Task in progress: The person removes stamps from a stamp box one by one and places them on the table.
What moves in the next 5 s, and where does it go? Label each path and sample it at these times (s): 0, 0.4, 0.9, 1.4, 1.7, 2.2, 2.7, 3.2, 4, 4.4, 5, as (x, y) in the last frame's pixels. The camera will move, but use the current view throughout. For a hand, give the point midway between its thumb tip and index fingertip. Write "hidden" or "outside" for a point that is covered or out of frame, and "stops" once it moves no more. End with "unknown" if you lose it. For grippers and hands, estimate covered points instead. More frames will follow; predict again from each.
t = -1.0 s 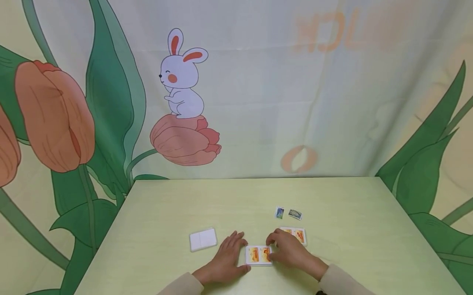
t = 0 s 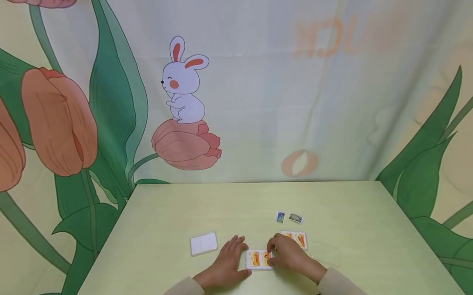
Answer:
yellow-orange stamp with round design: (267, 258) (267, 257) (267, 259) (266, 259) (265, 260) (266, 260) (267, 256) (268, 237) (266, 216) stops
right hand: (260, 245) (260, 245) (260, 243) (258, 246) (258, 246) (259, 244) (260, 238) (261, 221) (260, 203) stops

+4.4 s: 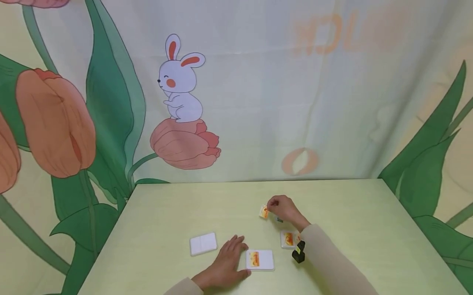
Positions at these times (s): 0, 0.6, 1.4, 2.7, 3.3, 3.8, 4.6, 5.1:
right hand: (259, 201) (260, 199) (260, 207) (252, 233) (249, 242) stops

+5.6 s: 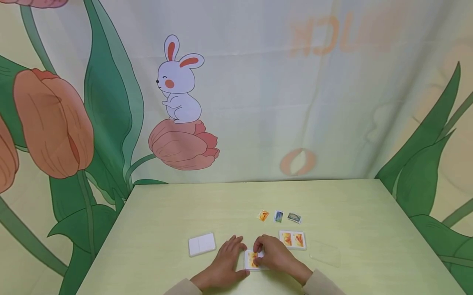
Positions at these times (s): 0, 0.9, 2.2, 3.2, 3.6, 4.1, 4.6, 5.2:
yellow-orange stamp with oblong design: (253, 260) (253, 258) (254, 236) (252, 211) (252, 211) (252, 215) stops
right hand: (248, 246) (247, 241) (249, 220) (248, 199) (248, 199) (248, 203) stops

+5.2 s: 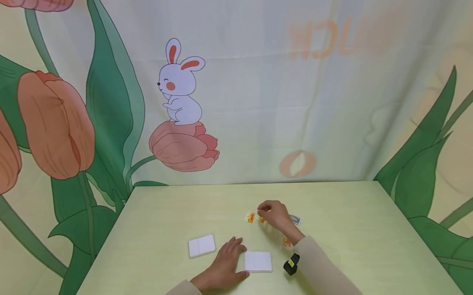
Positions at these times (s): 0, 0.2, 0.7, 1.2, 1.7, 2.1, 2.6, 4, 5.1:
left hand: (241, 249) (241, 249) (241, 243) (247, 228) (265, 225) (278, 226) (295, 231) (301, 239) (302, 235)
right hand: (251, 203) (253, 205) (262, 211) (275, 217) (292, 221) (305, 229) (314, 236) (318, 245) (318, 238)

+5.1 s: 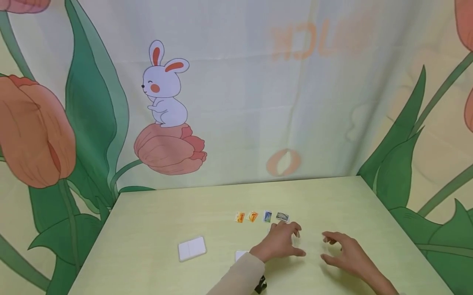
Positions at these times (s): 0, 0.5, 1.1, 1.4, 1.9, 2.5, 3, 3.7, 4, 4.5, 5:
clear plastic box lid: (311, 243) (299, 240) (282, 237) (276, 238) (264, 242) (252, 253) (249, 257) stops
white stamp box base: (240, 256) (240, 256) (240, 256) (240, 256) (240, 256) (240, 256) (240, 256) (251, 256) stops
left hand: (290, 231) (280, 230) (265, 227) (258, 229) (247, 235) (238, 244) (235, 248) stops
right hand: (306, 233) (296, 231) (281, 227) (274, 228) (263, 233) (254, 243) (251, 246) stops

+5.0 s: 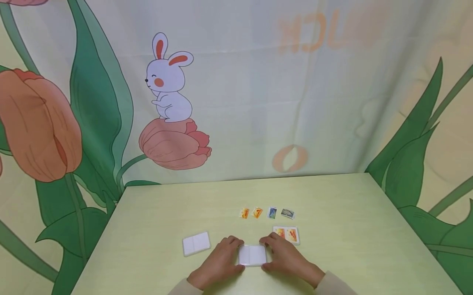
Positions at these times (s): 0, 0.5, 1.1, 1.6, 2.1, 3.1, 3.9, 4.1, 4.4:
clear plastic box lid: (252, 255) (246, 249) (236, 239) (234, 237) stops
white stamp box base: (252, 256) (246, 249) (236, 240) (234, 238) stops
left hand: (237, 243) (232, 238) (222, 231) (222, 229) (231, 224) (258, 219) (267, 223) (267, 225) (267, 227)
right hand: (253, 243) (247, 238) (238, 230) (237, 227) (244, 221) (275, 219) (283, 224) stops

